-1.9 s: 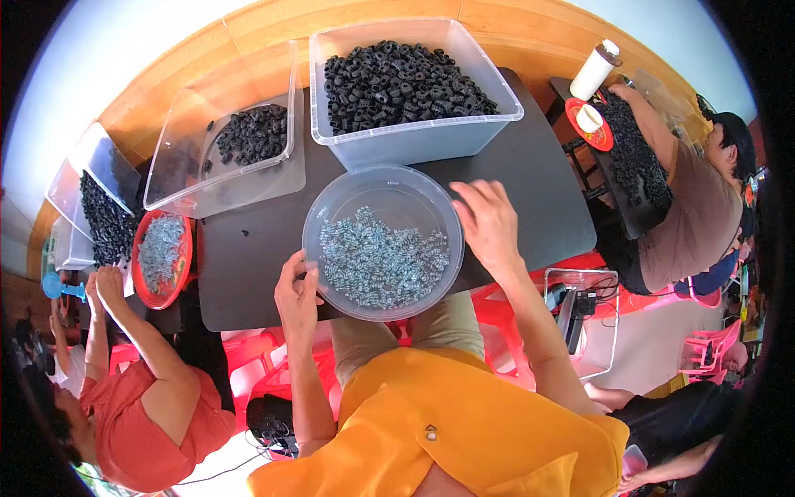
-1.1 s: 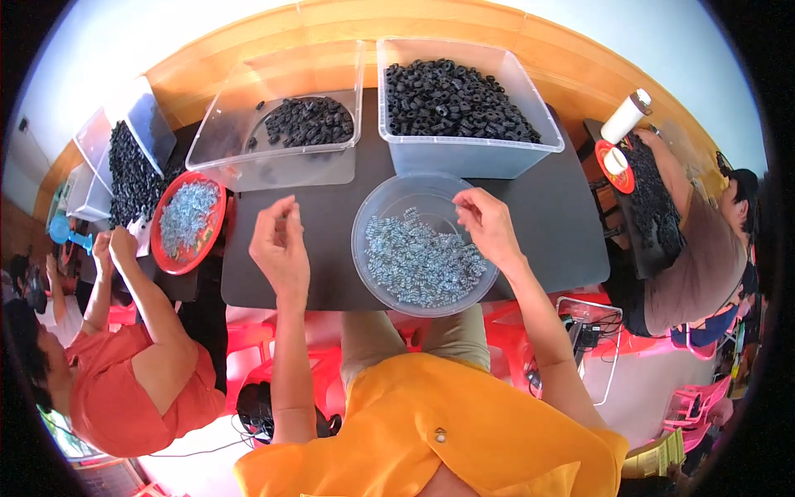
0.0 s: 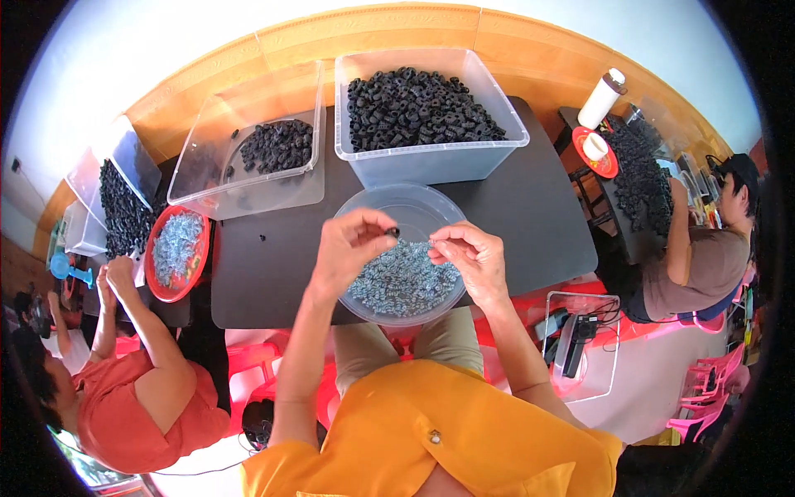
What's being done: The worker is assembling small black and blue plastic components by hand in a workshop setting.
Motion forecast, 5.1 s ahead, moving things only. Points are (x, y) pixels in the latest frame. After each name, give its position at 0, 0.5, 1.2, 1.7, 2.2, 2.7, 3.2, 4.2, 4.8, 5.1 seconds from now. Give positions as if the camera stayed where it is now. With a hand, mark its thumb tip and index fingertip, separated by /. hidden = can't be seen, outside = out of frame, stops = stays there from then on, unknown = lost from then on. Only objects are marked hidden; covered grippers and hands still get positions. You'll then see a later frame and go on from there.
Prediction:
black plastic ring: (393, 232) (399, 267) (393, 267) (380, 272) (396, 272) (398, 275) (400, 269) hidden (385, 260) (234, 131)
left hand: (393, 240)/(391, 225) (400, 274)/(400, 259) (394, 275)/(389, 262) (381, 279)/(375, 267) (396, 281)/(392, 266) (397, 284)/(394, 269) (399, 276)/(398, 266) (401, 275)/(398, 269) (380, 266)/(377, 260) (227, 135)/(222, 125)
right hand: (440, 244)/(435, 236) (410, 269)/(412, 263) (469, 95)/(466, 88) (448, 94)/(443, 98) (414, 268)/(407, 262) (411, 273)/(408, 267) (413, 267)/(413, 263) (404, 279)/(400, 270) (398, 284)/(396, 262) (436, 270)/(440, 261)

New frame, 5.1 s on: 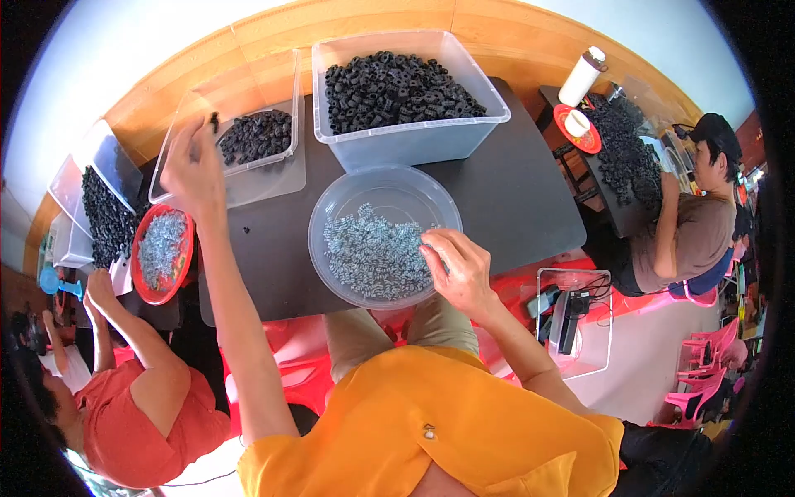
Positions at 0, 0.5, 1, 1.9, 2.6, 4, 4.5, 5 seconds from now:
black plastic ring: hidden hidden hidden (381, 247) (389, 255) (372, 255) (369, 258) (381, 253)
small black plastic insert: hidden hidden hidden hidden hidden hidden (408, 92) (394, 244)
left hand: (207, 125)/(202, 117) (413, 105)/(420, 88) (410, 97)/(410, 86) (384, 257)/(378, 237) (386, 263)/(380, 249) (369, 260)/(362, 253) (368, 263)/(360, 255) (379, 260)/(376, 247)
right hand: (424, 249)/(428, 239) (440, 238)/(436, 231) (413, 225)/(414, 220) (411, 246)/(413, 234) (403, 260)/(403, 253) (436, 95)/(426, 93) (412, 97)/(411, 94) (403, 244)/(393, 235)

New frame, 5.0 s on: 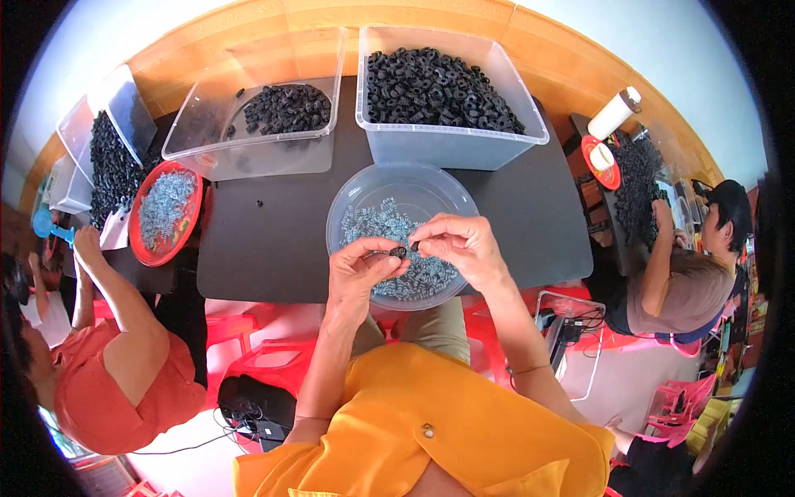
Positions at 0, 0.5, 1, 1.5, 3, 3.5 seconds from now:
black plastic ring: (397, 252) (404, 257) (404, 260) hidden (426, 263) (426, 264)
left hand: (394, 259)/(394, 246) (398, 265)/(397, 250) (401, 267)/(400, 254) (410, 265)/(406, 256) (423, 266)/(421, 258) (422, 269)/(421, 260)
right hand: (424, 247)/(416, 237) (420, 253)/(414, 248) (418, 257)/(418, 252) (419, 274)/(409, 255) (428, 275)/(432, 248) (433, 280)/(429, 252)

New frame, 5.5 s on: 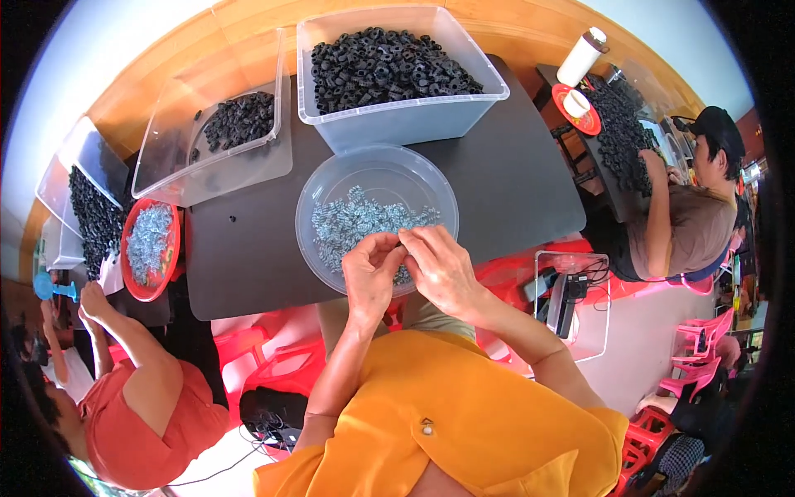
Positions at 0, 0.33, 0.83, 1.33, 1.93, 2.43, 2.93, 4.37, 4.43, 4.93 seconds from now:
left hand: (401, 246)/(399, 237) (395, 242)/(394, 235) (381, 255)/(370, 236) (367, 260)/(370, 241) (194, 99)/(180, 86) (384, 204)/(382, 190) (400, 216)/(391, 210) (397, 224)/(397, 215) (394, 220)/(395, 213) (395, 226)/(392, 209)
right hand: (414, 257)/(404, 233) (410, 255)/(399, 227) (393, 272)/(377, 248) (379, 287)/(371, 250) (486, 206)/(489, 200) (478, 206)/(482, 199) (489, 205)/(490, 201) (414, 222)/(411, 211) stops

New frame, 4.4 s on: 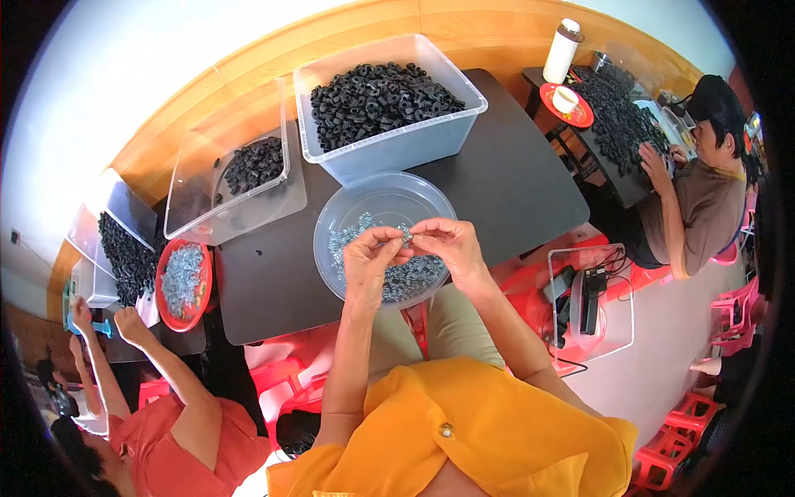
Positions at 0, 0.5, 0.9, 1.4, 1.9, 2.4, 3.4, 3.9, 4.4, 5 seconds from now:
black plastic ring: hidden hidden hidden hidden hidden hidden (395, 265) (392, 263) (381, 263) (374, 265)
small blue component: (406, 235) (406, 234) (404, 241) (420, 230) (428, 249) (427, 253) (401, 263) hidden hidden hidden
left hand: (399, 239)/(400, 233) (401, 244)/(397, 229) (399, 250)/(396, 234) (400, 248)/(397, 237) (361, 113)/(366, 107) (372, 107)/(367, 102) (395, 272)/(395, 259) (394, 268)/(394, 255) (381, 269)/(381, 257) (376, 271)/(374, 259)
right hand: (417, 238)/(413, 230) (414, 241)/(412, 230) (410, 248)/(410, 238) (424, 220)/(424, 219) (436, 250)/(430, 242) (435, 259)/(432, 252) (406, 265)/(410, 259) (407, 266)/(401, 257) (402, 106)/(393, 103) (406, 115)/(405, 112)

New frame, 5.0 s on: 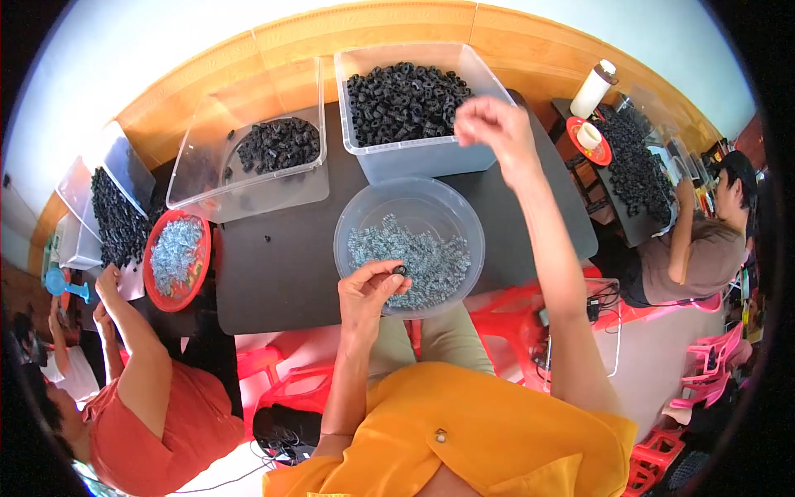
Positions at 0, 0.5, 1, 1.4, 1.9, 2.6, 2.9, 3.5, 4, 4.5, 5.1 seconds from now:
black plastic ring: (399, 271) (431, 278) (403, 277) (405, 274) (406, 270) hidden hidden (372, 234) hidden hidden hidden
left hand: (400, 277)/(400, 265) (426, 284)/(427, 270) (399, 281)/(398, 268) (397, 275)/(395, 265) (402, 277)/(400, 265) (405, 277)/(404, 266) (405, 283)/(408, 273) (365, 241)/(364, 231) (285, 140)/(276, 125) (411, 118)/(409, 108) (410, 90)/(408, 93)
right hand: (464, 125)/(462, 122) (450, 273)/(442, 268) (417, 278)/(417, 271) (410, 283)/(405, 271) (414, 285)/(411, 262) (414, 288)/(411, 272) (418, 294)/(413, 278) (427, 280)/(434, 254) (455, 257)/(455, 250) (419, 245)/(420, 237) (435, 236)/(434, 231)

